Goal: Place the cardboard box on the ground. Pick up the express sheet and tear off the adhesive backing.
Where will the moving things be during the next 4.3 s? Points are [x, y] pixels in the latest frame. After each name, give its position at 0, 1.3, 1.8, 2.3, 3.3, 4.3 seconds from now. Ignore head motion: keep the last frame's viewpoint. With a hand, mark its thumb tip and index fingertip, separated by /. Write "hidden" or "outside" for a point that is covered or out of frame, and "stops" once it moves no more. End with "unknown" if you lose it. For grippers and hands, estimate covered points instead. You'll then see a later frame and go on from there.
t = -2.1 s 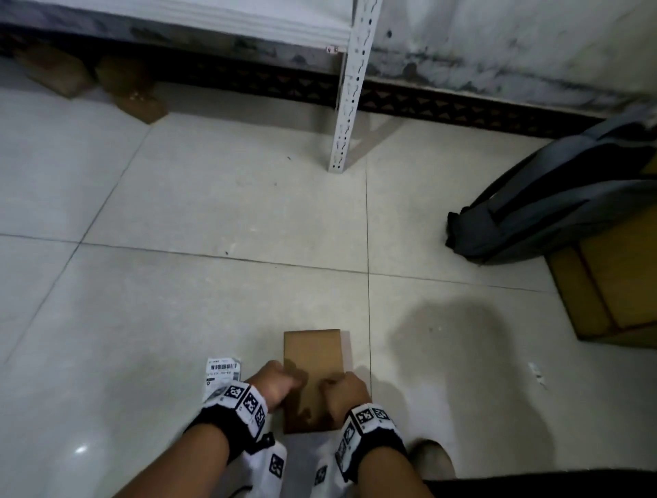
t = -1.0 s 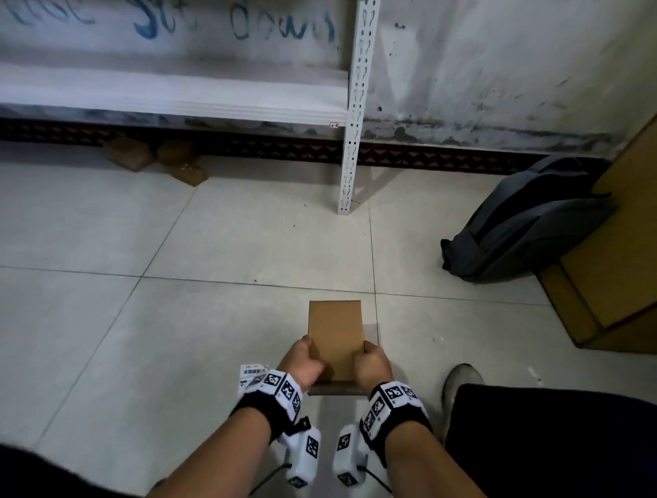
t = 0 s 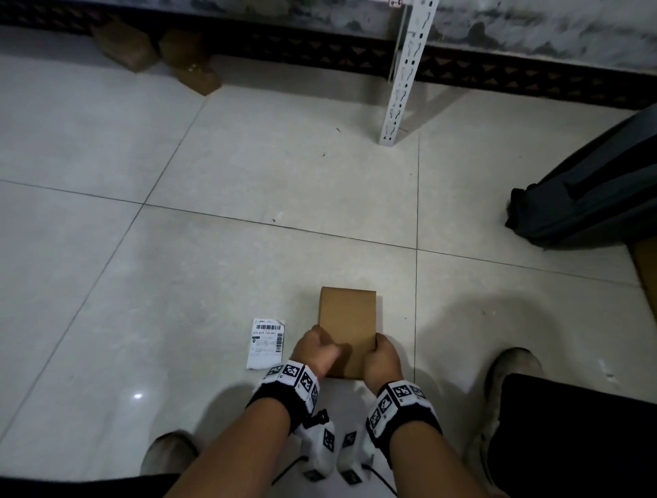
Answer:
white express label with barcodes: [266, 343] [266, 341] [274, 332] [297, 318] [433, 336] [361, 340]
left hand: [352, 348]/[334, 346] [252, 355]/[245, 369] [260, 357]/[258, 352] [284, 314]/[282, 306] [380, 302]/[377, 293] [370, 306]/[367, 291]
right hand: [374, 350]/[361, 343] [277, 358]/[275, 360] [277, 355]/[273, 350] [299, 336]/[300, 336] [444, 281]/[446, 282] [386, 296]/[373, 313]

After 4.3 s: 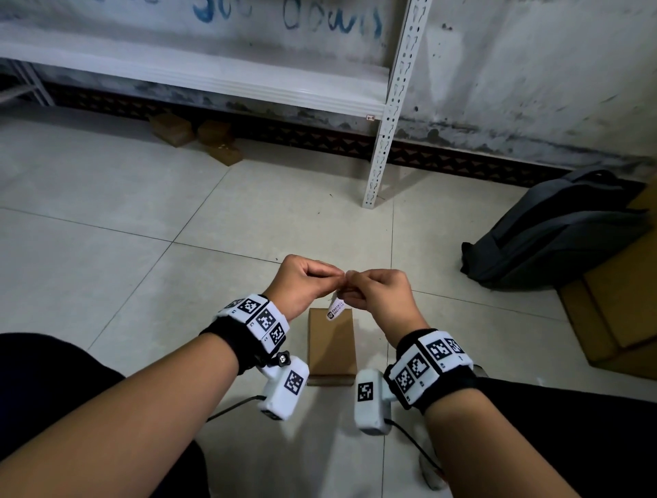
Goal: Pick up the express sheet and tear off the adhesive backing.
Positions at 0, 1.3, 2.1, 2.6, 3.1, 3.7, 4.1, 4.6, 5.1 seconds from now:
white express label with barcodes: [338, 304] [339, 316] [344, 319] [347, 321] [344, 284] [340, 288] [349, 283] [357, 285] [356, 295]
left hand: [343, 281]/[342, 275] [340, 283]/[343, 283] [336, 284]/[340, 288] [335, 288]/[339, 292] [327, 283]/[331, 287] [340, 288]/[338, 288] [326, 287]/[319, 289] [316, 286]/[314, 286] [313, 286]/[308, 281]
right hand: [352, 275]/[345, 288] [352, 278]/[345, 293] [346, 283]/[343, 292] [345, 285]/[343, 295] [346, 290]/[352, 301] [348, 285]/[349, 295] [359, 289]/[362, 294] [373, 289]/[367, 287] [376, 296]/[376, 293]

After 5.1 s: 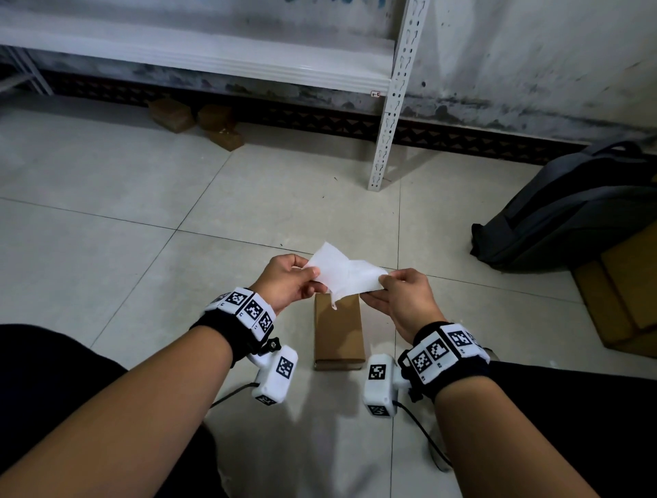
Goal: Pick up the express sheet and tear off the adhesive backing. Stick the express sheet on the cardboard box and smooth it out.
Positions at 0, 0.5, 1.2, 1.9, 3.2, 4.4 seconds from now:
white express label with barcodes: [361, 278] [358, 285] [363, 295] [358, 309] [322, 321] [341, 318]
plain white backing paper: [327, 267] [327, 275] [308, 301] [276, 350] hidden hidden
left hand: [317, 270]/[312, 265] [322, 280]/[308, 267] [295, 308]/[307, 292] [275, 342]/[274, 341] [320, 304]/[322, 304] [336, 334]/[334, 308]
right hand: [383, 280]/[382, 277] [387, 283]/[372, 281] [395, 295]/[372, 287] [365, 280]/[359, 307] [334, 320]/[330, 314] [344, 330]/[341, 300]

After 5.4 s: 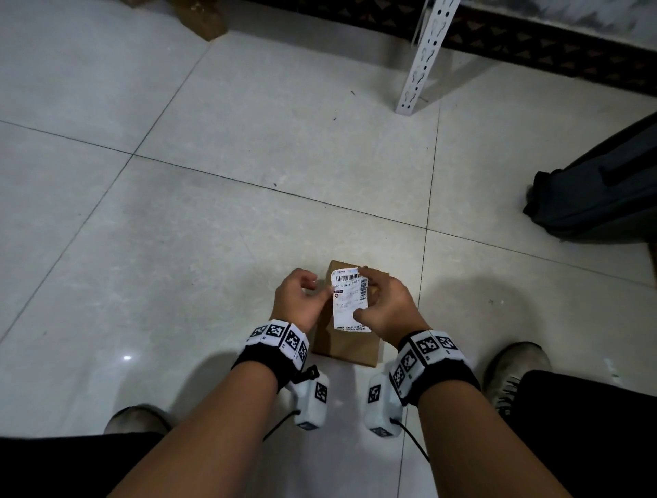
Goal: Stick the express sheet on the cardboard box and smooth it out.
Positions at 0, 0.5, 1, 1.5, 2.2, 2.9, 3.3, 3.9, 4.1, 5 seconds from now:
white express label with barcodes: [350, 300] [358, 308] [358, 305] [361, 302] [359, 305] [363, 305] [359, 307] [357, 310] [357, 310] [359, 316]
left hand: [330, 284]/[317, 277] [328, 289]/[320, 295] [329, 292]/[324, 307] [346, 280]/[346, 281] [346, 279]/[345, 283] [348, 275]/[346, 282] [347, 280]/[342, 290] [349, 281]/[323, 296] [346, 282]/[329, 289] [341, 322]/[331, 308]
right hand: [362, 313]/[354, 279] [364, 322]/[366, 279] [363, 321]/[368, 281] [370, 323]/[375, 284] [368, 323]/[365, 280] [369, 319]/[366, 293] [364, 318]/[354, 293] [361, 322]/[358, 298] [362, 315]/[357, 300] [372, 342]/[371, 288]

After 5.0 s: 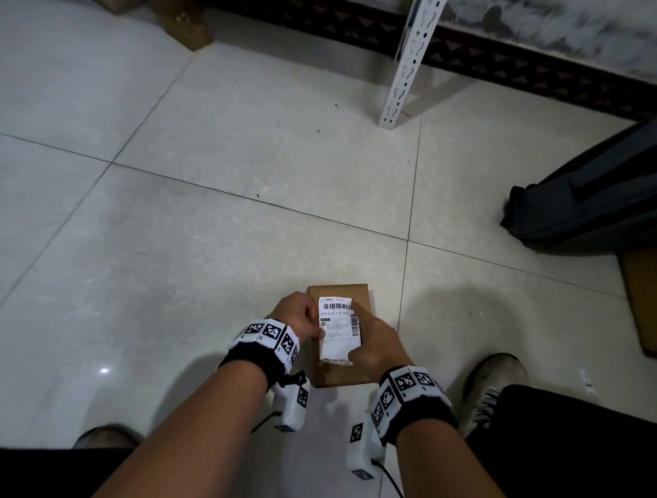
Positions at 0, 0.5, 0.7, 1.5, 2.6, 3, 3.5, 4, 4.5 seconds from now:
left hand: [321, 336]/[311, 321] [328, 348]/[321, 324] [323, 350]/[329, 306] [328, 357]/[338, 295] [329, 363]/[338, 297] [326, 364]/[338, 297] [324, 367]/[333, 292] [313, 369]/[330, 294] [327, 358]/[332, 302]
right hand: [352, 356]/[352, 301] [344, 351]/[348, 318] [355, 342]/[343, 330] [331, 358]/[340, 308] [339, 342]/[362, 307] [342, 336]/[359, 304] [340, 369]/[372, 304] [357, 377]/[366, 309] [328, 364]/[349, 308]

